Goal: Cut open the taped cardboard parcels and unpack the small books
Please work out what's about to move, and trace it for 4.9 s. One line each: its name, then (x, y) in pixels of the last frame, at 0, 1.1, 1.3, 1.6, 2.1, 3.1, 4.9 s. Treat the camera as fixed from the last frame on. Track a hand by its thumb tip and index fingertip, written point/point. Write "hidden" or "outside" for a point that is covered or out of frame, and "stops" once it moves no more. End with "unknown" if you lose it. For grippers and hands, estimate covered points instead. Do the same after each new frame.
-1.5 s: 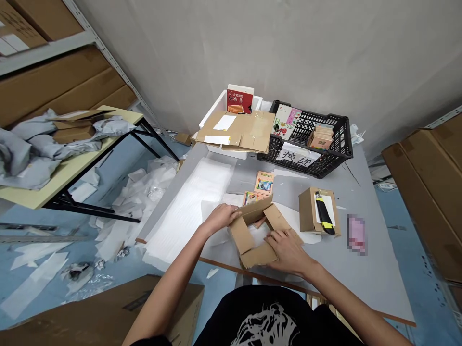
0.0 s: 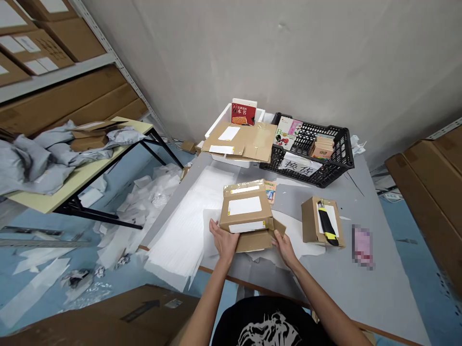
opened cardboard box with white labels: (248, 215) (257, 233) (253, 231) (256, 232) (234, 231) (201, 204) (216, 197)
small taped cardboard parcel: (321, 221) (321, 221) (321, 221) (321, 221) (321, 221) (321, 221) (292, 233)
yellow and black utility knife: (327, 224) (327, 224) (327, 224) (327, 224) (327, 224) (327, 224) (317, 242)
left hand: (238, 226)/(210, 218) (238, 251)/(238, 241) (232, 236)/(225, 231) (235, 228)/(230, 227) (204, 223)/(205, 222) (184, 213)/(170, 219) (286, 230)/(277, 220)
right hand: (275, 230)/(269, 226) (287, 239)/(283, 243) (278, 235)/(279, 237) (286, 237)/(286, 238) (268, 220)/(267, 220) (258, 234)/(256, 230) (313, 230)/(312, 234)

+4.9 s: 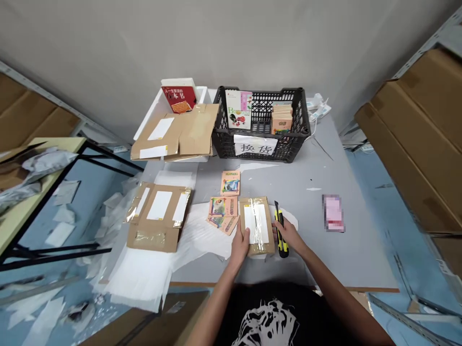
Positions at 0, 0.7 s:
yellow and black utility knife: (281, 232) (259, 216)
right hand: (274, 220)/(276, 224) (259, 224)/(260, 220)

